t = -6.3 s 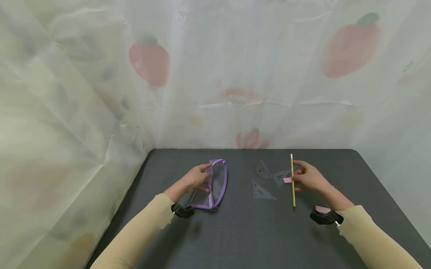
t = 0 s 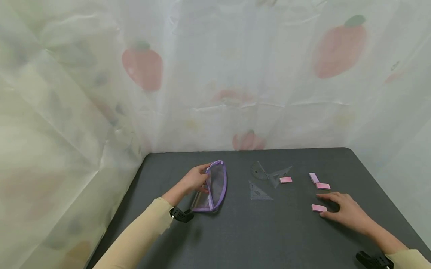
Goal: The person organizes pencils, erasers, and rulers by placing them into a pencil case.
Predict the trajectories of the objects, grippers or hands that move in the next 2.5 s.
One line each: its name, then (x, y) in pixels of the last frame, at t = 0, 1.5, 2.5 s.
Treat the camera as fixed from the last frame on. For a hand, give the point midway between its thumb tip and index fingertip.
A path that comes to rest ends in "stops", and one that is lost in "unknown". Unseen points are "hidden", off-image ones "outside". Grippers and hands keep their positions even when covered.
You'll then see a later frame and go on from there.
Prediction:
pink eraser: (319, 208) (320, 208) (292, 195)
right hand: (315, 206) (319, 212) (290, 198)

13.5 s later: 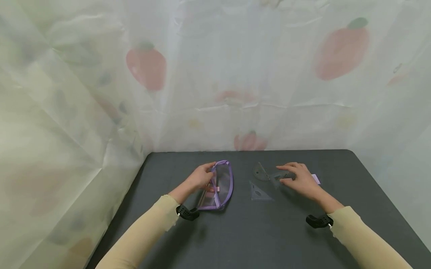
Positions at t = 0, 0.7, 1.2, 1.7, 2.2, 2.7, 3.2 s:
right hand: (275, 175) (307, 178) (312, 180) (312, 180) (314, 181) (316, 182) (312, 177)

